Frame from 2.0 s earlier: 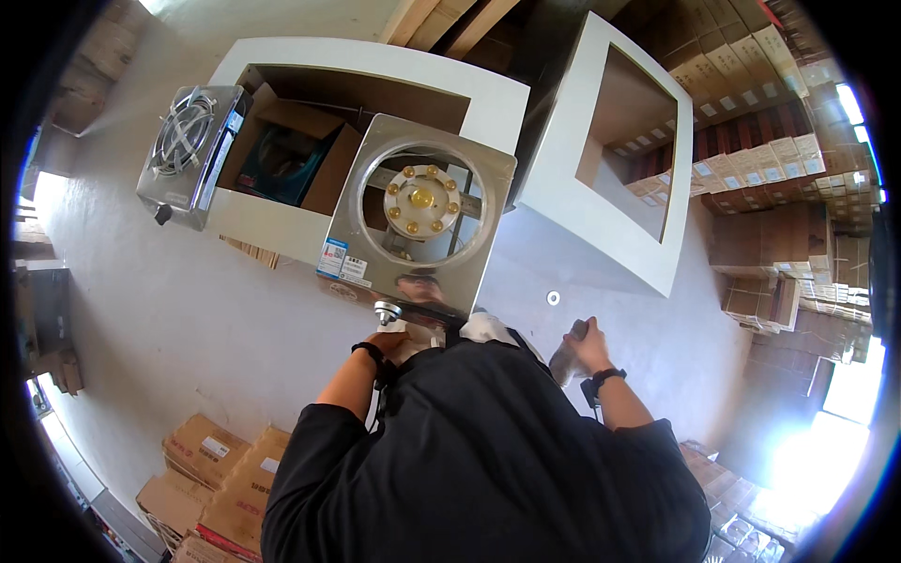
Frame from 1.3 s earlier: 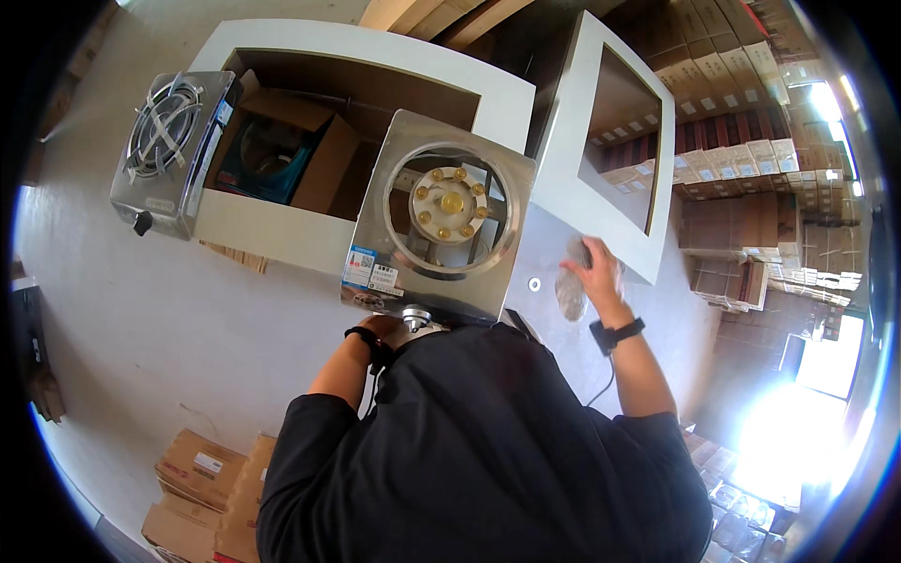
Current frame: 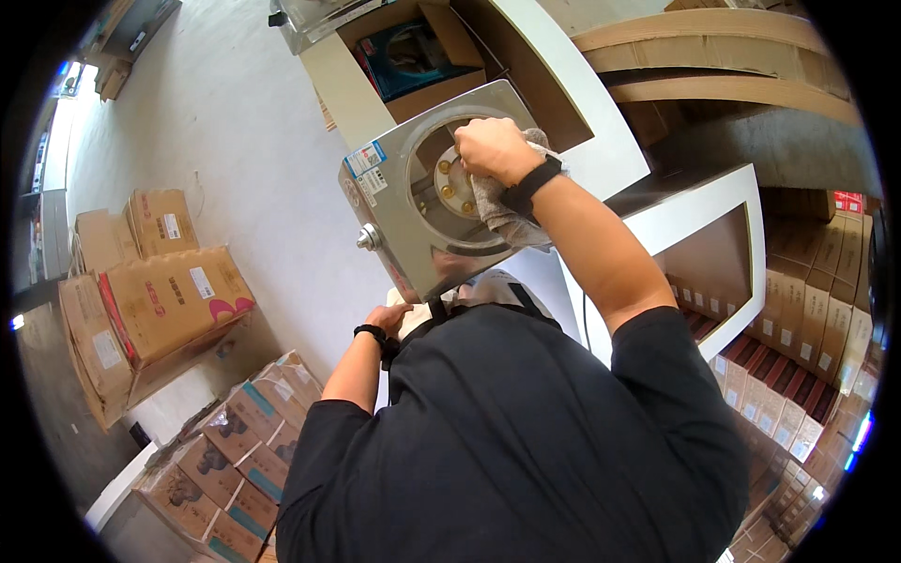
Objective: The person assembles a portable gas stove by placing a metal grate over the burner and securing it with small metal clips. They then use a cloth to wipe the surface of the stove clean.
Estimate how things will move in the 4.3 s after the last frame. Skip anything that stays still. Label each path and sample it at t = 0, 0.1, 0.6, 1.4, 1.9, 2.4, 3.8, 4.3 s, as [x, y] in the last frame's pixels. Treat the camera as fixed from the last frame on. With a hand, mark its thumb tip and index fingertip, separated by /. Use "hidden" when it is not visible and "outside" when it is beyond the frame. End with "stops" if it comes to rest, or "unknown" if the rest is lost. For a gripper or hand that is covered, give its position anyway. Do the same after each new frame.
grey-beige cleaning cloth: [501, 205] [503, 208] [509, 212] [516, 219] [504, 215] [501, 211] [532, 187] [528, 224]
left hand: [413, 309]/[404, 319] [413, 306]/[404, 316] [405, 297]/[394, 307] [396, 298]/[390, 307] [412, 304]/[405, 316] [423, 306]/[409, 317] [461, 227]/[448, 178] [456, 222]/[447, 177]
right hand: [475, 158]/[475, 154] [477, 158]/[476, 154] [482, 160]/[484, 160] [473, 194]/[495, 166] [487, 194]/[494, 163] [485, 186]/[486, 155] [493, 167]/[487, 161] [494, 178]/[509, 179]

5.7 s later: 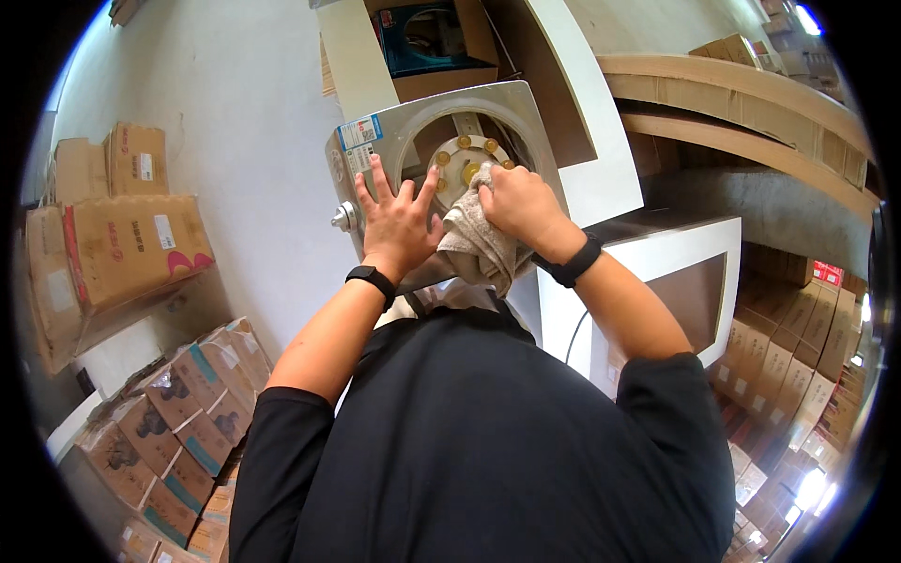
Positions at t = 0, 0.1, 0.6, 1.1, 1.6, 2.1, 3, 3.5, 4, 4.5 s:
grey-beige cleaning cloth: [476, 236] [482, 237] [536, 176] [527, 190] [540, 164] [527, 183] [472, 242] [498, 237] [522, 222] [541, 207]
right hand: [483, 188]/[498, 188] [488, 188]/[498, 182] [463, 196]/[463, 185] [467, 183]/[467, 177] [473, 198]/[471, 194] [472, 197]/[472, 191] [466, 189]/[483, 188] [469, 194]/[489, 175] [519, 203]/[531, 184] [509, 192]/[508, 184]

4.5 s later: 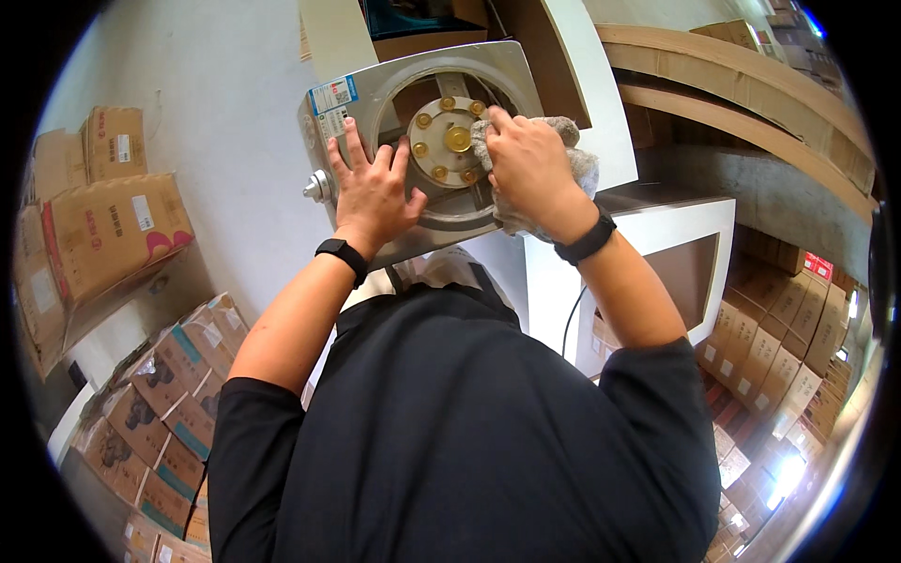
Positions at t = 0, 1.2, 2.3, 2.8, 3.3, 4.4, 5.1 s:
grey-beige cleaning cloth: [532, 176] [523, 192] [579, 232] [514, 186] [388, 117] [379, 176] [450, 197]
left hand: [414, 190]/[403, 138] [410, 190]/[400, 140] [392, 191]/[388, 144] [456, 260]/[487, 150] [320, 104]/[373, 89] [318, 154]/[372, 129] [387, 274]/[397, 251]
right hand: [497, 159]/[496, 150] [532, 184]/[531, 149] [595, 237]/[626, 211] [510, 194]/[567, 157] [445, 192]/[459, 163] [420, 213]/[446, 190] [475, 204]/[491, 192]

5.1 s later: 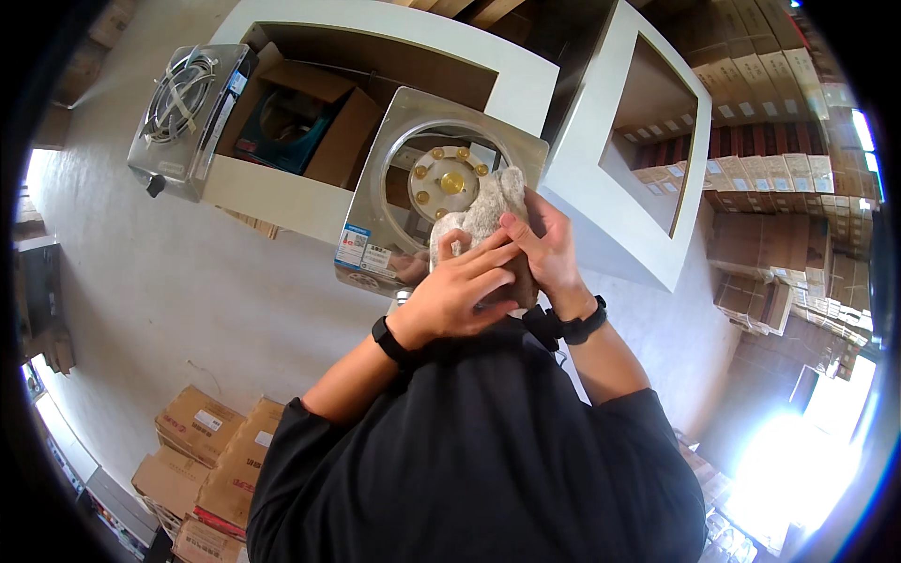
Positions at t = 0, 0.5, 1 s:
grey-beige cleaning cloth: [489, 222] [492, 241] [514, 227]
left hand: [503, 300]/[497, 284] [502, 273]/[480, 214] [523, 268]/[502, 230]
right hand: [507, 211]/[504, 192] [506, 217]/[517, 192] [510, 216]/[524, 177]

